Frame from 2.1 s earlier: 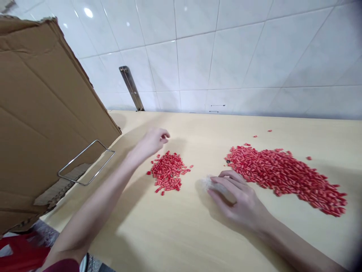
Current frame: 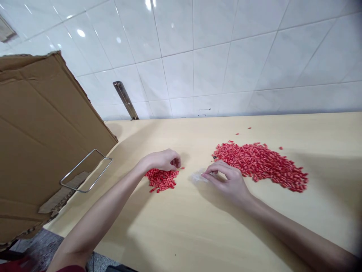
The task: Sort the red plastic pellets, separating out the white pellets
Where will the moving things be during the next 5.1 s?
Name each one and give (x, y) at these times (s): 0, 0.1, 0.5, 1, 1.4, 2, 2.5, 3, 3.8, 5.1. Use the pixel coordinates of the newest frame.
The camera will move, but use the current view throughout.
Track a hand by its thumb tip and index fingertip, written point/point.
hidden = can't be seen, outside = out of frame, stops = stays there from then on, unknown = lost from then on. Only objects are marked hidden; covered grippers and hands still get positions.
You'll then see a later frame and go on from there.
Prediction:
left hand: (176, 169)/(179, 169) (175, 170)/(179, 170) (174, 169)/(178, 170) (187, 168)/(190, 170) (207, 163)/(207, 164) (206, 166)/(204, 161) (203, 161)/(206, 161) (205, 163)/(204, 163) (207, 167)/(205, 166) (208, 168)/(205, 164)
right hand: (205, 173)/(207, 176) (206, 172)/(207, 176) (205, 172)/(207, 175) (206, 172)/(207, 175) (212, 165)/(213, 163) (211, 168)/(208, 162) (210, 169)/(209, 164) (210, 169)/(210, 167) stops

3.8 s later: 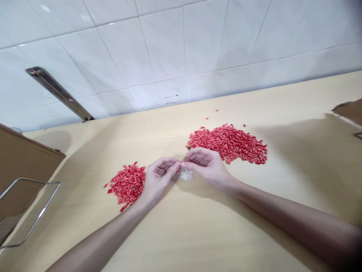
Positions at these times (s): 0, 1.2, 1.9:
left hand: (180, 164)/(179, 163) (181, 166)/(178, 161) (173, 163)/(174, 162)
right hand: (183, 167)/(186, 160) (182, 170)/(186, 163) (188, 159)/(187, 154)

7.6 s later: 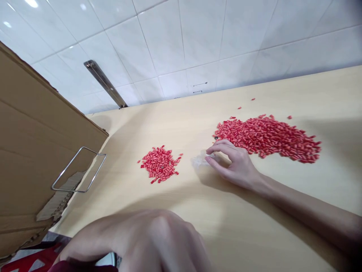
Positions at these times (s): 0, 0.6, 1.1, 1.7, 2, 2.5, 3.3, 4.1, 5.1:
red plastic pellet: (181, 154) (181, 154) (181, 154) (191, 145) (198, 139) (194, 146) (197, 146) (199, 150) (201, 148)
right hand: (209, 157)/(208, 155) (209, 158)/(207, 155) (206, 163)/(201, 158) (207, 160)/(202, 161) (212, 156)/(206, 157) (210, 156)/(204, 159) (208, 158)/(202, 156) (207, 159)/(206, 157) (209, 156)/(208, 154)

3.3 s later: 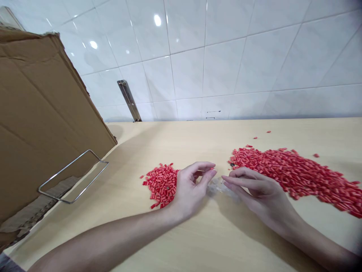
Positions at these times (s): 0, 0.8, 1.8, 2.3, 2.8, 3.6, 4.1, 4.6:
red plastic pellet: (214, 168) (218, 173) (221, 171) (220, 173) (222, 172) (228, 178) stops
left hand: (216, 171)/(217, 166) (221, 176)/(221, 173) (219, 176)/(222, 171) (222, 177)/(220, 175) (219, 175)/(222, 171) (223, 180)/(226, 177) stops
right hand: (228, 185)/(220, 181) (227, 186)/(227, 183) (230, 182)/(229, 180) (229, 184)/(230, 182) (231, 181)/(225, 174) (230, 186)/(231, 181) (233, 186)/(233, 178) (234, 186)/(234, 180)

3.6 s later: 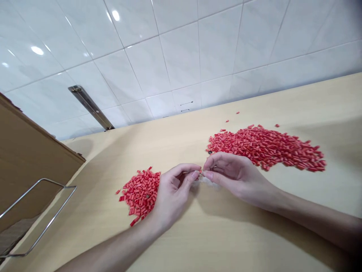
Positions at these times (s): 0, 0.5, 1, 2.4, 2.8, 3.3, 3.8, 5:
left hand: (200, 173)/(202, 169) (202, 174)/(204, 171) (202, 174)/(204, 171) (200, 173)/(201, 168) (202, 175)/(203, 170) (203, 175)/(203, 170) (202, 174)/(201, 167) (223, 217)/(234, 217)
right hand: (205, 178)/(206, 172) (207, 177)/(208, 168) (209, 177)/(210, 170) (207, 175)/(214, 167) (206, 176)/(215, 169) (206, 176)/(215, 169) (206, 175)/(217, 167) (206, 181)/(199, 174)

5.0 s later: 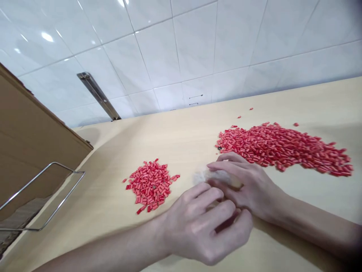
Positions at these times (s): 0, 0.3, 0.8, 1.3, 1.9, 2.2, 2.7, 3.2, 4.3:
red plastic pellet: hidden hidden hidden hidden (183, 149) (246, 213) (203, 163) (209, 167) (212, 169)
left hand: (235, 214)/(246, 215) (193, 167)/(196, 159) (180, 176)/(202, 167) (174, 180)/(184, 186) (182, 156)/(191, 155) (240, 215)/(255, 213) (203, 165)/(202, 160) (211, 170)/(207, 164) (213, 172)/(209, 167)
right hand: (215, 177)/(209, 168) (218, 171)/(209, 174) (220, 169)/(212, 171) (220, 168)/(213, 171) (219, 162)/(213, 162) (220, 162)/(218, 163) (221, 169)/(213, 169) (218, 174)/(214, 172) (218, 179)/(221, 168)

